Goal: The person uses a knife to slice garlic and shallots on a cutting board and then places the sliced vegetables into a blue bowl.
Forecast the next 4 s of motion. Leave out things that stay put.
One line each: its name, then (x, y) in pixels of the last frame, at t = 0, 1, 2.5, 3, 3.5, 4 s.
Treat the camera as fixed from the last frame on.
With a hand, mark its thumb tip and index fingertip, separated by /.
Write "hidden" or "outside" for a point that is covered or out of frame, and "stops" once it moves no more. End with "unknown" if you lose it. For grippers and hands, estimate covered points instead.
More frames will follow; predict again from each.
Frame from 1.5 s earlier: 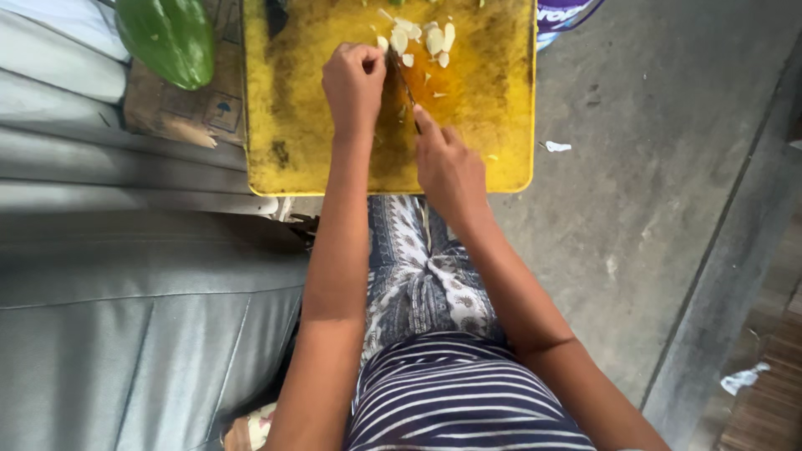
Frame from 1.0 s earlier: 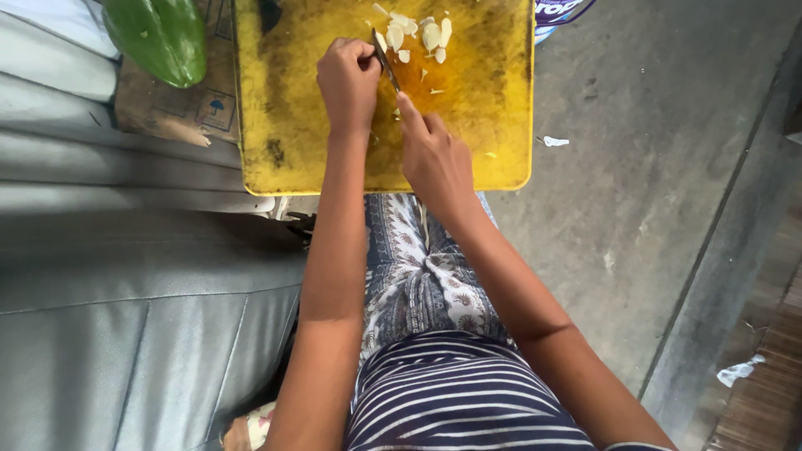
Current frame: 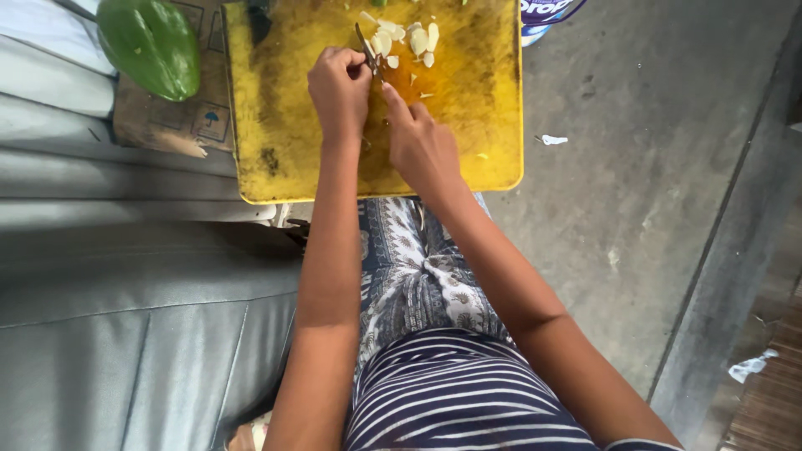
small black-handled knife: (380, 75) (381, 74) (392, 94) (388, 94) (397, 100) (393, 85)
right hand: (390, 119)/(388, 86) (396, 122)/(390, 83) (401, 141)/(399, 105) (400, 142)/(398, 106) (411, 141)/(408, 111) (408, 130)/(404, 98)

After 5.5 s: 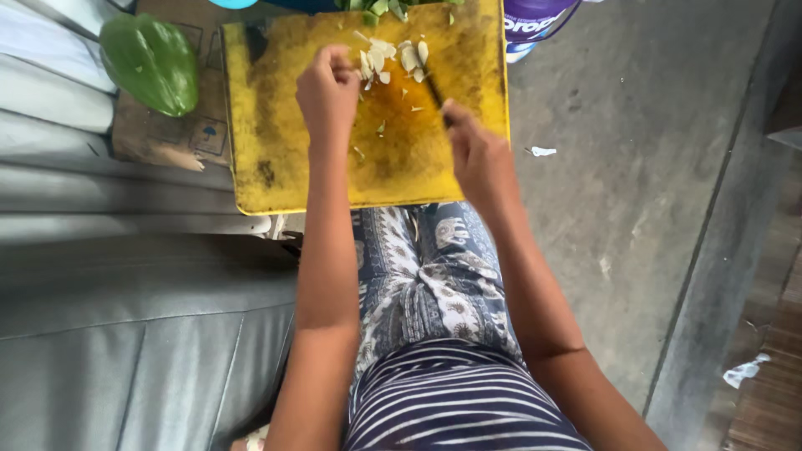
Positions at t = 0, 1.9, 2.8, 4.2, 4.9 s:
small black-handled knife: (436, 96) (459, 25) (364, 111) (358, 99) (364, 116)
right hand: (452, 132)/(448, 107) (472, 57)/(468, 27) (380, 150)/(376, 115) (371, 148)/(367, 113) (379, 164)/(373, 128)

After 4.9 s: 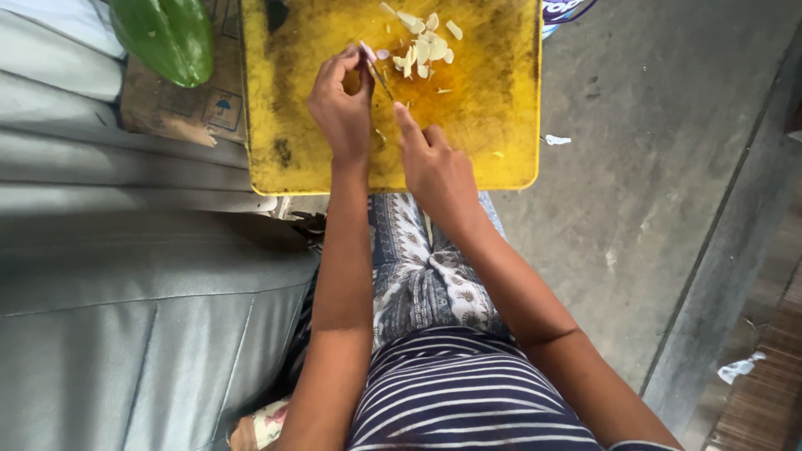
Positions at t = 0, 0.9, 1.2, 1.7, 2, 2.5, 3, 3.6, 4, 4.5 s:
small black-handled knife: (390, 93) (395, 97) (391, 93) (390, 92) (382, 79) (396, 97) (396, 93) (379, 73) (396, 97) (391, 86)
right hand: (401, 145)/(398, 107) (409, 143)/(405, 108) (403, 143)/(401, 106) (404, 140)/(401, 103) (395, 127)/(392, 90) (408, 144)/(405, 109) (407, 137)/(404, 102) (392, 125)/(388, 86) (411, 145)/(407, 110) (409, 135)/(402, 100)

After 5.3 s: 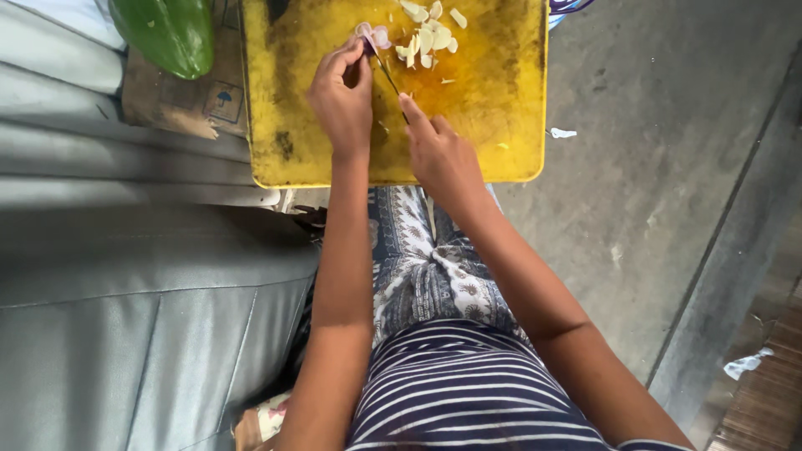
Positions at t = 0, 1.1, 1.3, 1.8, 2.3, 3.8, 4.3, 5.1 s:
small black-handled knife: (395, 85) (416, 81) (384, 81) (391, 76) (375, 75) (392, 86) (379, 81) (387, 89)
purple shallot: (363, 45) (353, 47) (338, 44) (358, 47) stops
left hand: (361, 56)/(362, 48) (370, 50)/(356, 41) (348, 52)/(335, 32) (356, 50)/(356, 44) (354, 53)/(356, 49) stops
right hand: (408, 132)/(403, 95) (429, 119)/(426, 87) (406, 121)/(401, 88) (409, 122)/(404, 85) (387, 125)/(383, 85) (408, 132)/(402, 97) (395, 130)/(390, 91) (403, 132)/(397, 96)

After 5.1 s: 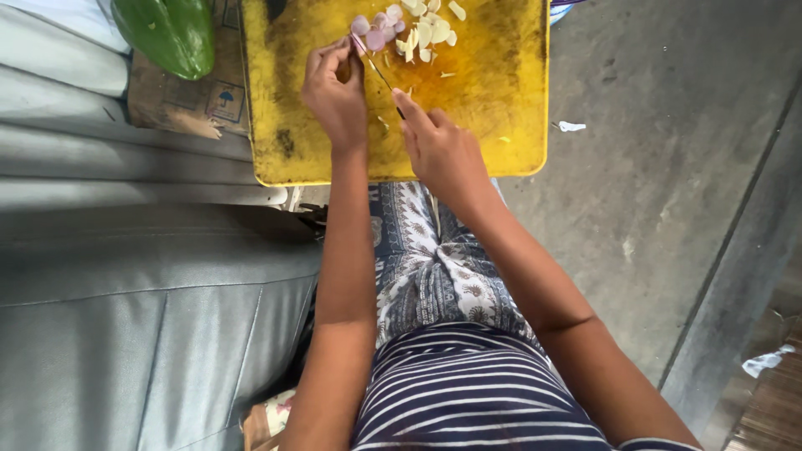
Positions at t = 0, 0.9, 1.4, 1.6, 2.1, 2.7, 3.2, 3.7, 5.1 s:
small black-handled knife: (387, 83) (393, 86) (387, 80) (385, 79) (374, 74) (385, 80) (375, 68) (399, 87) (398, 85)
right hand: (404, 127)/(397, 90) (409, 131)/(402, 94) (405, 126)/(398, 89) (404, 126)/(397, 88) (394, 120)/(388, 83) (402, 125)/(397, 86) (394, 114)/(387, 77) (420, 127)/(416, 95) (418, 132)/(412, 95)

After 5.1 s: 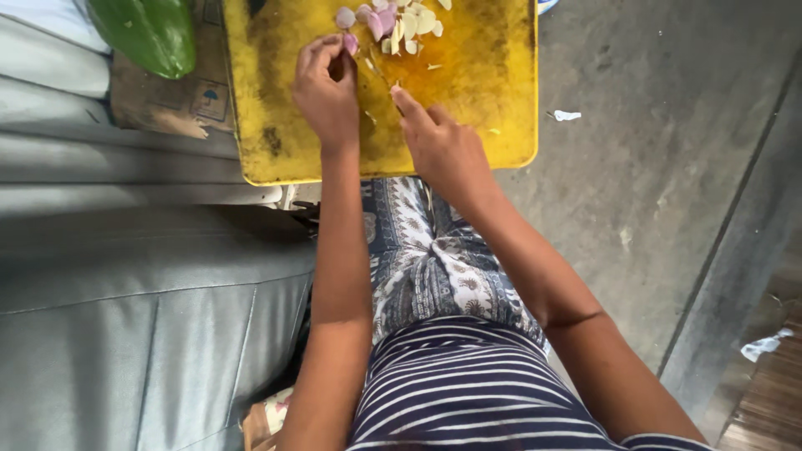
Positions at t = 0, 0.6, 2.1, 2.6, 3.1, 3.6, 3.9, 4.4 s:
small black-handled knife: (385, 80) (387, 85) (366, 65) (383, 81) (373, 76) (384, 88) (378, 77) (373, 75)
right hand: (406, 128)/(399, 90) (405, 129)/(395, 93) (387, 112)/(379, 73) (405, 126)/(397, 89) (395, 120)/(386, 82) (407, 128)/(399, 95) (401, 121)/(391, 86) (397, 121)/(387, 84)

